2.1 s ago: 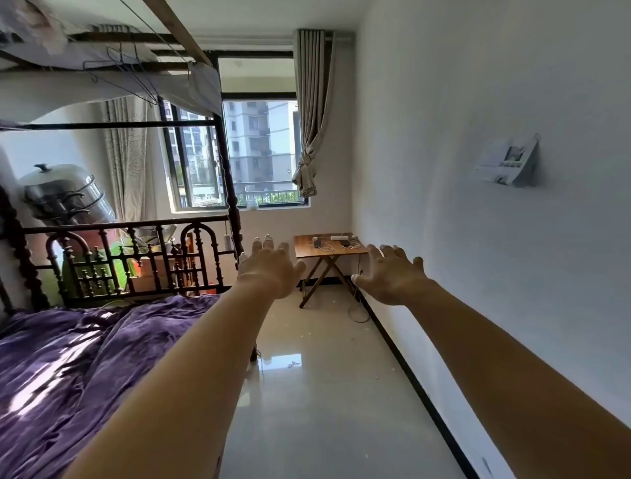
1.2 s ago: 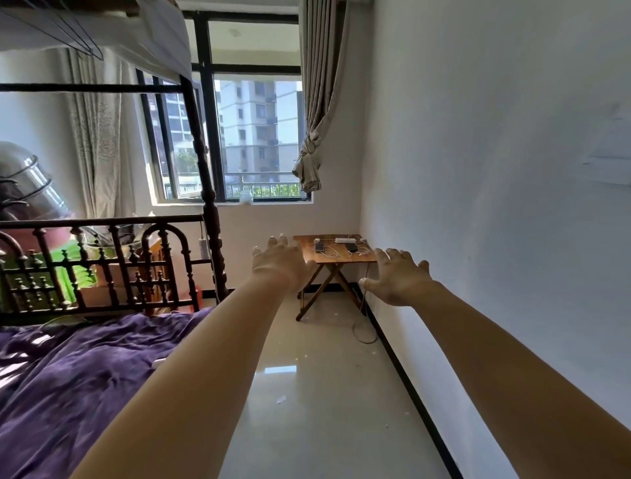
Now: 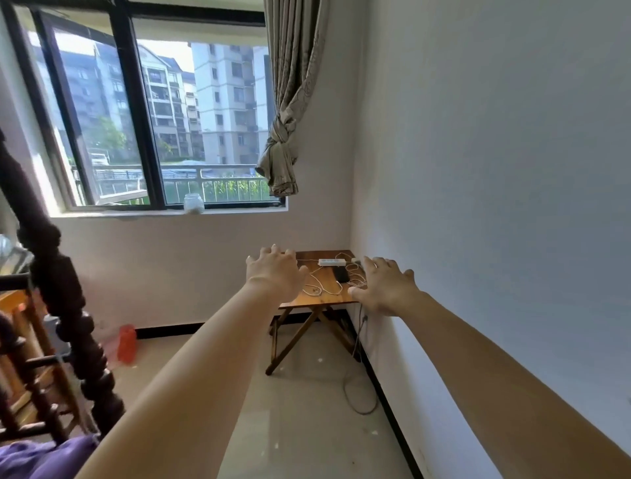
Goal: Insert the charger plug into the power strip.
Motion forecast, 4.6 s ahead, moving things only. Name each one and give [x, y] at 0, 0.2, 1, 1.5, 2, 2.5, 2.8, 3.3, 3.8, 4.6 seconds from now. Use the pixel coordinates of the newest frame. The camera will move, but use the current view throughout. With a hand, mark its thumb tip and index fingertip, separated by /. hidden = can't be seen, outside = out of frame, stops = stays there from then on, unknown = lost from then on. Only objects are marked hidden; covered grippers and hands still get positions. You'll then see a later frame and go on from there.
white charger plug: hidden hidden hidden hidden [353, 257] [353, 257] [353, 257] [346, 253] [336, 255] [336, 255]
left hand: [304, 265]/[288, 253] [307, 245]/[296, 236] [306, 211]/[300, 209] [318, 213]/[314, 213] [324, 220]/[322, 220] [330, 252]/[329, 250] [341, 263]/[333, 252] [337, 269]/[329, 256] [325, 265]/[326, 258] [326, 264]/[326, 258]
right hand: [349, 286]/[361, 253] [343, 263]/[353, 240] [331, 223]/[338, 210] [337, 222]/[341, 213] [338, 229]/[343, 223] [344, 255]/[348, 254] [349, 257]/[353, 254] [343, 255]/[347, 253] [336, 254]/[338, 255] [333, 255]/[337, 256]

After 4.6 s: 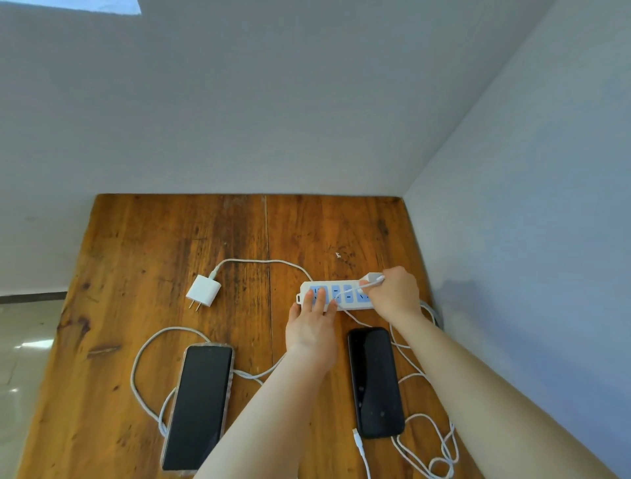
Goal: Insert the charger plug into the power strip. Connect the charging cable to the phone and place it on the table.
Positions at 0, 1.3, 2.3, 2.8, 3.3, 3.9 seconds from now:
phone in black case: [376, 382] [376, 382] [376, 375] [377, 377] [443, 472] outside
white charging cable: [434, 449] [434, 449] outside outside outside outside
left hand: [327, 332]/[332, 290] [324, 336]/[333, 294] [398, 414]/[351, 370] [384, 398]/[362, 392] outside outside
right hand: [359, 282]/[373, 284] [371, 301]/[383, 289] outside outside outside outside

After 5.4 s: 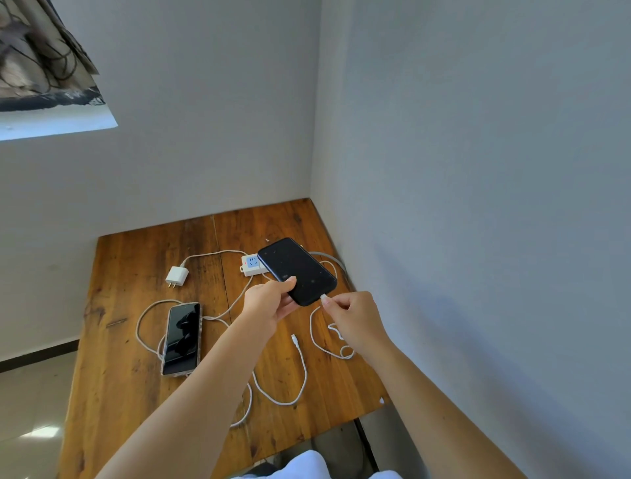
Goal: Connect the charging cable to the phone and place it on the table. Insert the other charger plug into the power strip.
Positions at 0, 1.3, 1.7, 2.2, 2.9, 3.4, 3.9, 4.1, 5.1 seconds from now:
phone in black case: [297, 271] [299, 284] [300, 284] [304, 284] [307, 284] [308, 290] [326, 325] [327, 328] [269, 286]
white charging cable: [333, 333] [330, 349] [330, 350] [333, 350] [335, 350] [332, 342] [353, 337] [353, 337] [283, 269]
left hand: [296, 282]/[287, 282] [292, 292]/[287, 292] [292, 292]/[288, 292] [295, 292]/[290, 293] [297, 294]/[293, 293] [299, 301]/[295, 301] [318, 344]/[316, 345] [319, 347]/[316, 347] [196, 302]/[167, 299]
right hand: [323, 294]/[325, 320] [318, 322]/[316, 336] [319, 322]/[316, 335] [322, 324]/[319, 336] [324, 327]/[321, 337] [326, 331]/[323, 342] [341, 373]/[337, 377] [342, 376]/[340, 376] [202, 285]/[203, 286]

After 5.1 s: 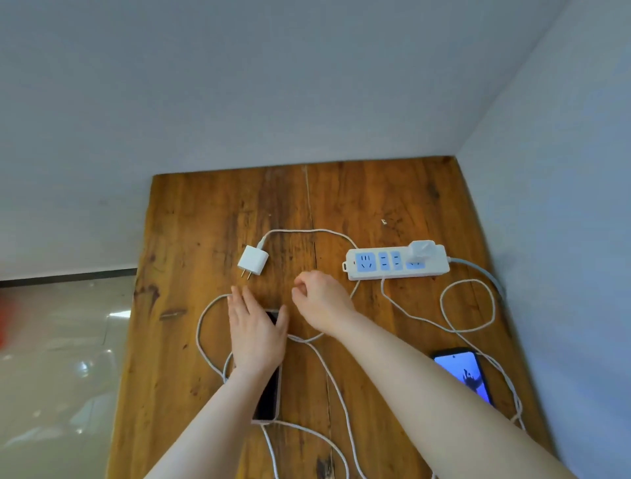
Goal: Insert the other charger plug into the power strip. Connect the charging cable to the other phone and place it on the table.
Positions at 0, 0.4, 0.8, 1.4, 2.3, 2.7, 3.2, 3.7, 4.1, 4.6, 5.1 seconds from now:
white charger plug: [253, 260] [251, 254] [290, 258] [345, 196] [372, 249] [369, 253] [365, 254] [365, 257] [370, 258] stops
phone in clear case: [268, 385] [268, 385] [268, 385] [268, 385] [268, 385] [268, 385] [268, 385] [268, 385] [268, 385] [259, 372] [262, 404]
white charging cable: [340, 397] [340, 397] [340, 397] [328, 375] [345, 420] [345, 420] [345, 420] [345, 420] [345, 420] [365, 429] [372, 404]
left hand: [281, 302]/[241, 285] [282, 302]/[241, 284] [286, 302]/[245, 284] [299, 279]/[299, 284] [339, 304]/[352, 260] [338, 307]/[352, 262] [341, 308]/[352, 261] [338, 308]/[351, 262] [282, 365]/[260, 328] [275, 387]/[229, 356] [260, 396]/[256, 404]
right hand: [293, 283]/[293, 278] [237, 251]/[269, 246] [280, 254]/[287, 256] [341, 187]/[338, 203] [364, 242]/[382, 234] [359, 252]/[379, 243] [353, 253]/[375, 244] [355, 254]/[375, 243] [400, 380]/[397, 373] [419, 427]/[427, 404] [401, 440]/[389, 447]

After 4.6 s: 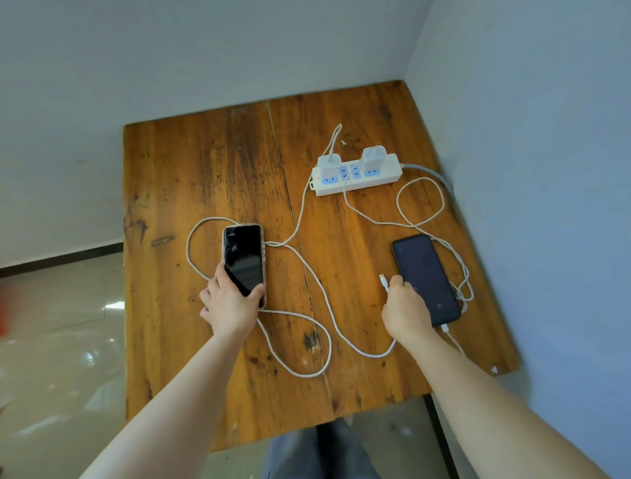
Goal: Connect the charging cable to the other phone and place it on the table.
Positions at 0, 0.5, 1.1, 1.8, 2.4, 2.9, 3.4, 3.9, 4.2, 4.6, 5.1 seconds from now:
phone in clear case: [244, 265] [252, 275] [290, 280] [294, 289] [301, 289] [303, 280] [305, 275] stops
white charging cable: [356, 349] [358, 321] [336, 316] stops
left hand: [261, 282]/[218, 263] [247, 281]/[244, 289] [281, 307]/[273, 300] [290, 320]/[278, 306] [297, 321]/[287, 308] [288, 309]/[288, 304] [286, 306]/[287, 296] [283, 304]/[286, 298] [287, 305]/[289, 298] [287, 302]/[289, 296] [285, 303]/[295, 297]
right hand: [385, 298]/[391, 281] [362, 286]/[355, 297] [335, 348]/[331, 366] [341, 356]/[338, 367] [344, 353]/[345, 390] [335, 355]/[333, 371] [335, 359]/[333, 370] [333, 362]/[330, 371] [333, 364]/[331, 384] [334, 362]/[331, 381] [336, 362]/[331, 362]

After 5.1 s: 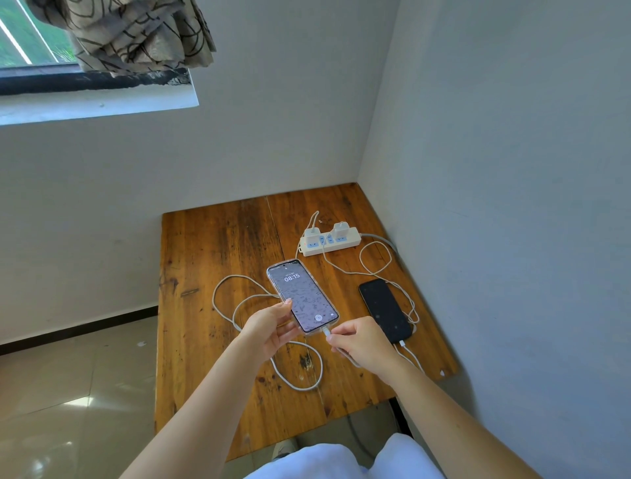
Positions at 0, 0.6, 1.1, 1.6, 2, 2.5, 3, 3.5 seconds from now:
phone in clear case: [303, 296] [301, 298] [301, 297] [297, 299] [298, 298] [296, 305] [304, 309] [301, 309]
white charging cable: [320, 356] [320, 356] [319, 355] [317, 353] [316, 352] [317, 352] [320, 360] [318, 375]
left hand: [293, 305]/[298, 305] [292, 307]/[297, 306] [291, 306]/[296, 305] [288, 306]/[293, 306] [288, 304]/[292, 305] [288, 312]/[292, 313] [294, 317]/[298, 315] [286, 319]/[287, 316]
right hand: [325, 334]/[323, 338] [324, 335]/[322, 340] [323, 334]/[320, 339] [319, 334]/[316, 342] [318, 334]/[315, 339] [316, 343]/[314, 348] stops

